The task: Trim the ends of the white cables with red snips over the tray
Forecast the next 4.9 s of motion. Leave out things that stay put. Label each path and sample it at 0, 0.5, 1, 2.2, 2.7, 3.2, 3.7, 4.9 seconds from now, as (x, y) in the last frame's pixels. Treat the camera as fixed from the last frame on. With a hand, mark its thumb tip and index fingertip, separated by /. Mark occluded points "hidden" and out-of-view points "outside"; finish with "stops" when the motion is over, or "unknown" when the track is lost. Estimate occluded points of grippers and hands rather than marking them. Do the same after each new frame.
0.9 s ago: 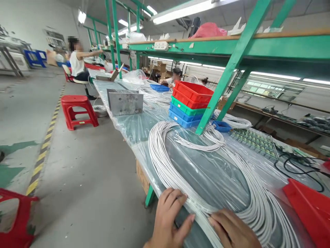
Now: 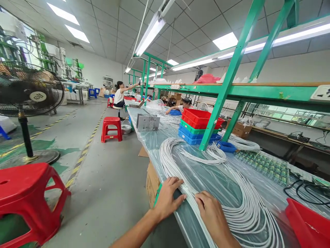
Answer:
left hand: (187, 196)/(185, 183) (187, 198)/(186, 185) (186, 193)/(185, 184) (182, 184)/(184, 182) (182, 185)/(185, 182) (182, 185)/(185, 181) (181, 182)/(183, 183) (182, 179)/(180, 183)
right hand: (199, 196)/(193, 202) (204, 206)/(201, 211) (204, 205)/(202, 210) (211, 206)/(203, 204) (201, 199)/(197, 205) (197, 195)/(194, 200) (204, 205)/(200, 211) (201, 199)/(196, 203)

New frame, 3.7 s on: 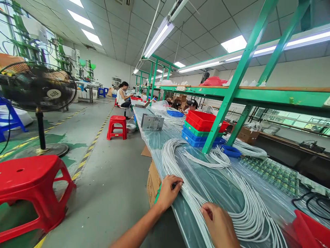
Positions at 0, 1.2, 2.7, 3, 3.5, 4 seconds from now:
large bundle of white cables: (190, 195) (187, 191) (185, 187) (186, 190) (186, 189) (184, 186)
left hand: (183, 181)/(184, 182) (184, 179)/(182, 182) (183, 176)/(178, 179) (183, 179)/(177, 180) (184, 176)/(180, 177) (179, 167)/(177, 170)
right hand: (204, 206)/(200, 212) (201, 200)/(196, 204) (205, 203)/(193, 199) (202, 200)/(193, 201) (192, 199)/(192, 194) (192, 205)/(192, 187)

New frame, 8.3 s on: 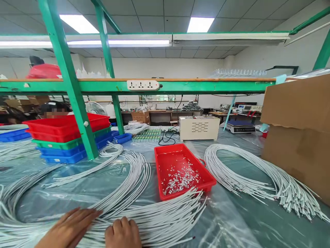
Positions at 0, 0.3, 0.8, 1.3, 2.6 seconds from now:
large bundle of white cables: (77, 227) (63, 238) (77, 232) (83, 233) hidden
left hand: (84, 222)/(100, 212) (88, 220)/(97, 203) (64, 214)/(73, 215) (65, 213)/(68, 218) unknown
right hand: (110, 233)/(110, 230) (109, 239)/(108, 234) (118, 236)/(117, 231) outside/(137, 245) (199, 161)/(201, 161)

